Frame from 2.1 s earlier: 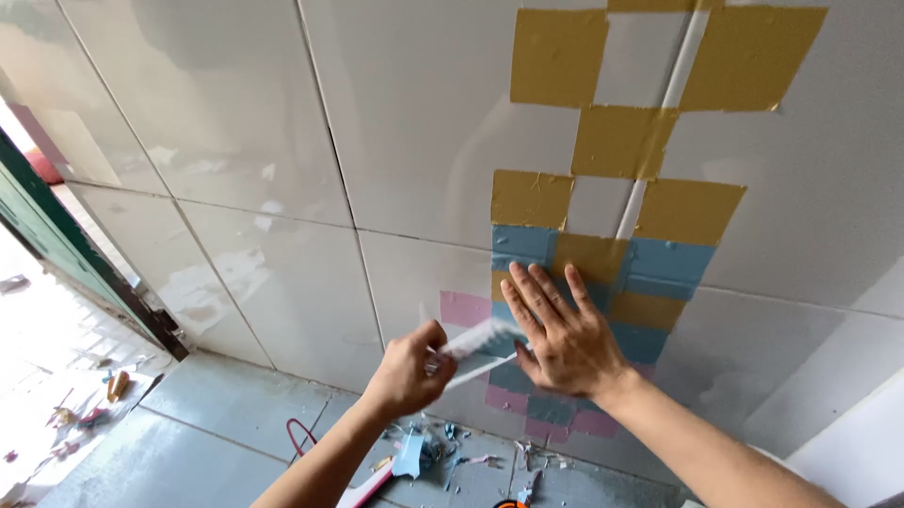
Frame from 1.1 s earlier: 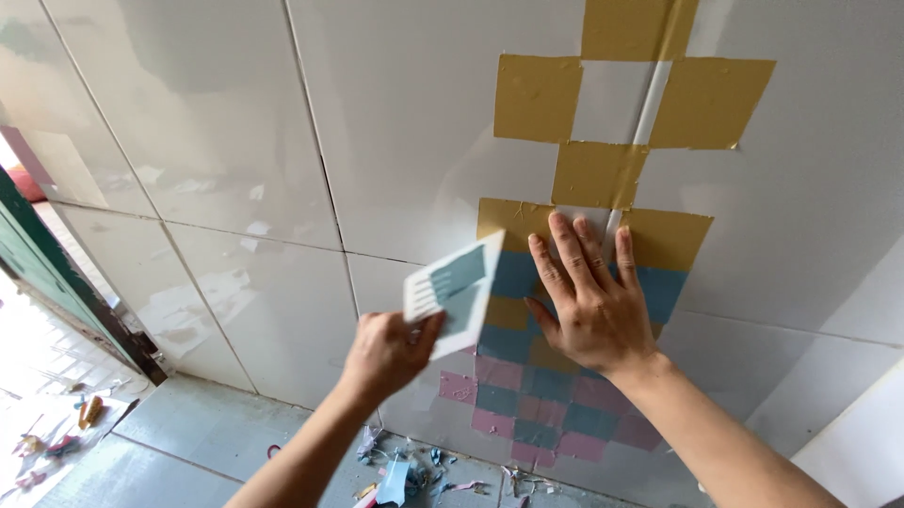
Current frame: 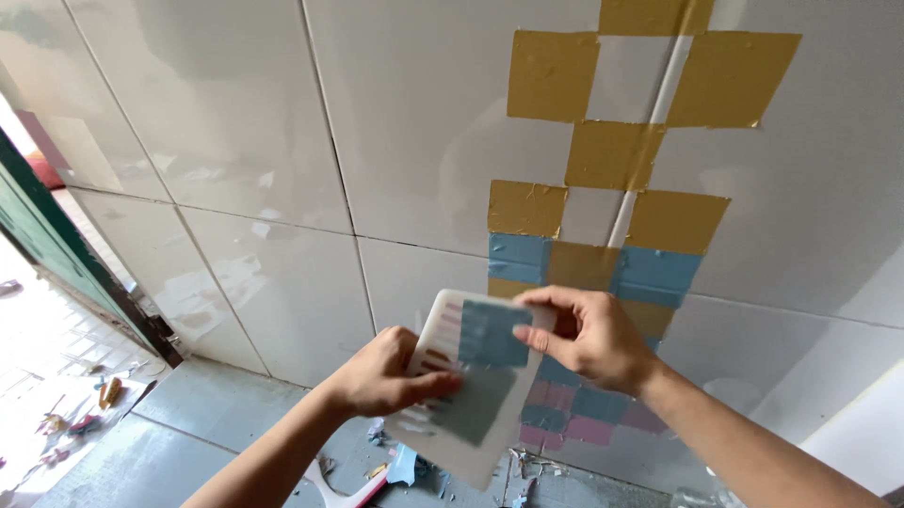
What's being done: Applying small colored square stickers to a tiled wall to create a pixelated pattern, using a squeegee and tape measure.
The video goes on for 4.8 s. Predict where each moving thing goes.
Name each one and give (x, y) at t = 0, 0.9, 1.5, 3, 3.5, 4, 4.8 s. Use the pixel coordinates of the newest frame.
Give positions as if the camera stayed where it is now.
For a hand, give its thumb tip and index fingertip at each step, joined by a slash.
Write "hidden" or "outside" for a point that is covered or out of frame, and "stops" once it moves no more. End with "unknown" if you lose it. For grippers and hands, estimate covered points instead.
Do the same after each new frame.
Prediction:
white slotted plastic squeegee: (469, 384) (508, 430) (503, 451) (592, 452) hidden hidden hidden
blue square sticker: (494, 334) (520, 378) (508, 415) hidden (610, 223) stops
left hand: (458, 383)/(418, 402) (494, 392)/(492, 373) (515, 378)/(516, 369) (541, 384)/(543, 391) (585, 234)/(584, 188) (583, 224)/(587, 179) (581, 221)/(588, 174)
right hand: (520, 340)/(518, 311) (541, 331)/(544, 366) (518, 340)/(527, 393) (563, 356)/(597, 376) unknown

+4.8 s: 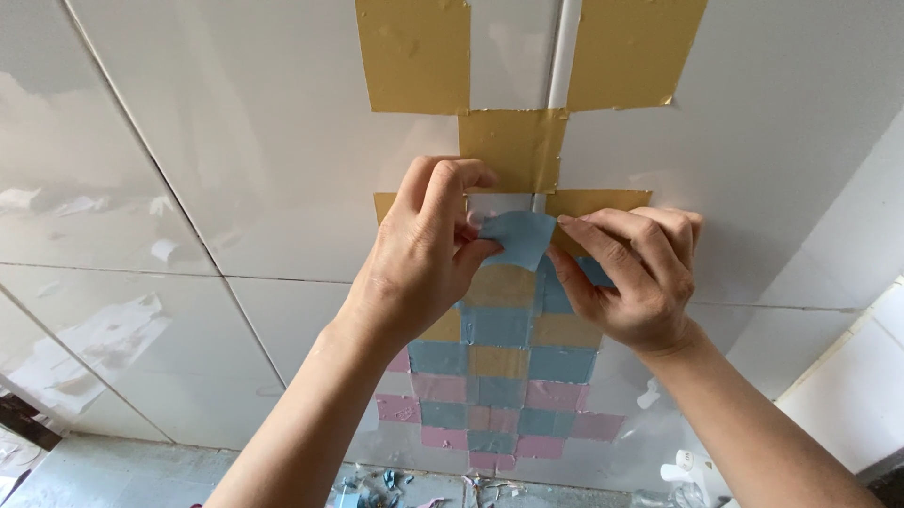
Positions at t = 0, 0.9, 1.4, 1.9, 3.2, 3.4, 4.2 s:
left hand: (490, 243)/(486, 186) (493, 243)/(480, 179) (487, 239)/(481, 177) (489, 244)/(483, 180) (358, 190)/(407, 240) (420, 216)/(432, 230) (481, 211)/(436, 194)
right hand: (553, 238)/(564, 224) (538, 247)/(565, 218) (534, 247)/(541, 223) (537, 247)/(546, 225) (546, 226)/(559, 223) (542, 227)/(551, 226) (550, 203)/(550, 206)

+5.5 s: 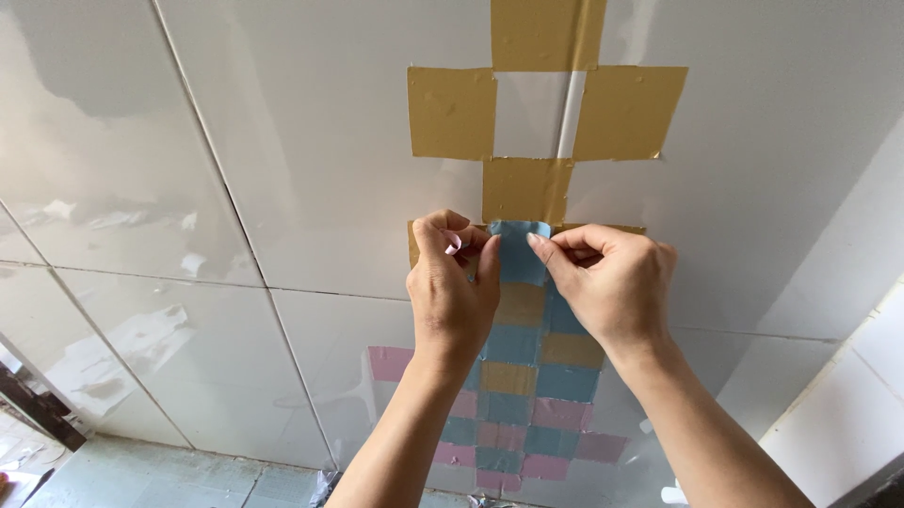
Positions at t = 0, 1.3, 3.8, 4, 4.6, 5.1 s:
blue square sticker: (520, 253) (532, 259) (557, 253) stops
right hand: (544, 234)/(549, 244) (548, 242)/(577, 265) (488, 388)/(484, 305) (497, 368)/(503, 287) (517, 389)/(525, 307) (527, 464)/(521, 284)

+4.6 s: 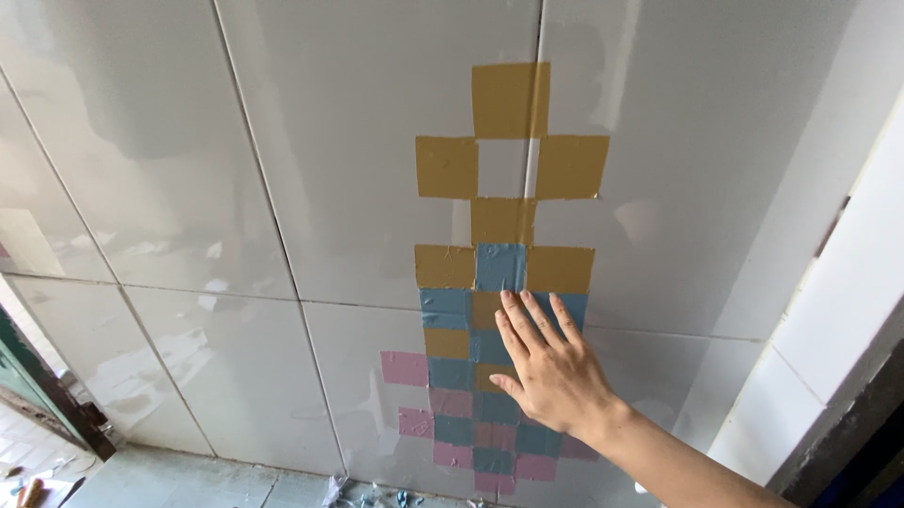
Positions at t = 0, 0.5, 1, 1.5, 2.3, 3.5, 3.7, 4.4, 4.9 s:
white slotted plastic squeegee: hidden (494, 295) (491, 308) (483, 318) (442, 247) (471, 267) (483, 300) (488, 323) (490, 301)
right hand: (492, 377)/(496, 311) (490, 419)/(486, 288) (515, 349)/(478, 304) (481, 372)/(469, 299) (519, 268)/(560, 196) (488, 369)/(489, 314) (484, 429)/(499, 399) (510, 340)/(494, 330) (519, 321)/(502, 312)

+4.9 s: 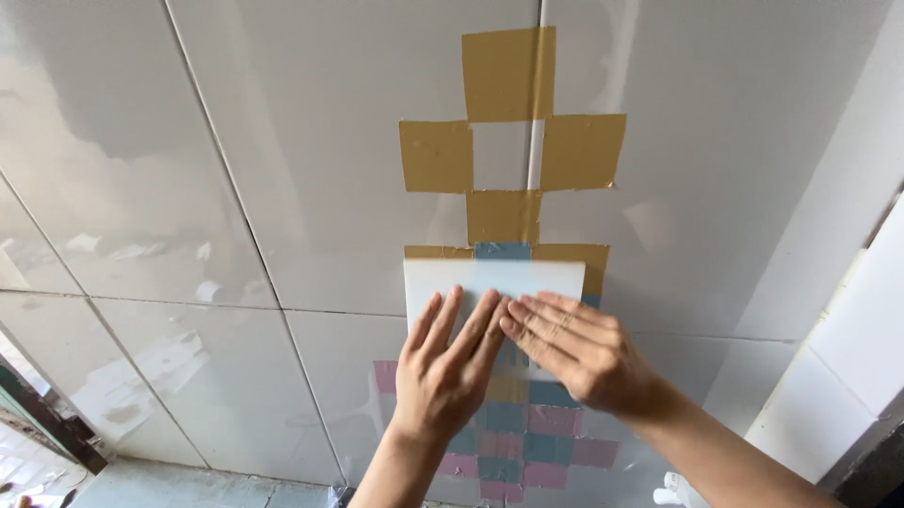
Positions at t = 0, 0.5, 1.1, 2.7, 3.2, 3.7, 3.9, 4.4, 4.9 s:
blue square sticker: (503, 251) (503, 251) (503, 251) (481, 279) (501, 289) (483, 335) (487, 323) (490, 282) (492, 272)
left hand: (485, 329)/(507, 302) (482, 320)/(507, 290) (472, 344)/(503, 312) unknown
right hand: (527, 329)/(507, 321) (524, 318)/(505, 306) (522, 334)/(503, 330) (495, 252)/(484, 256) (502, 284)/(497, 308) (526, 330)/(527, 337) (528, 323)/(534, 322) (509, 284)/(514, 275) (514, 259)/(528, 252)

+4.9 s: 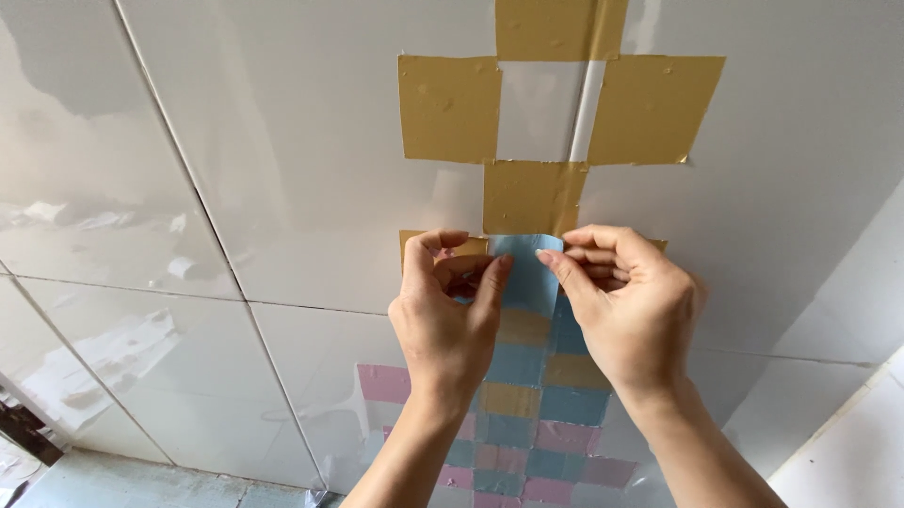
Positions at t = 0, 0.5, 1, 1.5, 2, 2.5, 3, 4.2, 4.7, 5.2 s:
left hand: (503, 259)/(466, 246) (506, 253)/(470, 246) (504, 260)/(477, 238) (506, 259)/(475, 235) (521, 241)/(471, 236) (514, 240)/(471, 242) (469, 248)/(440, 238) (502, 300)/(465, 278) (515, 312)/(474, 265) (521, 349)/(531, 296)
right hand: (548, 252)/(567, 243) (547, 247)/(570, 255) (557, 252)/(571, 248) (558, 248)/(591, 255) (558, 239)/(597, 254) (567, 236)/(611, 243) (579, 253)/(591, 268) (532, 394)/(539, 331) (528, 342)/(534, 269) (529, 385)/(544, 307)

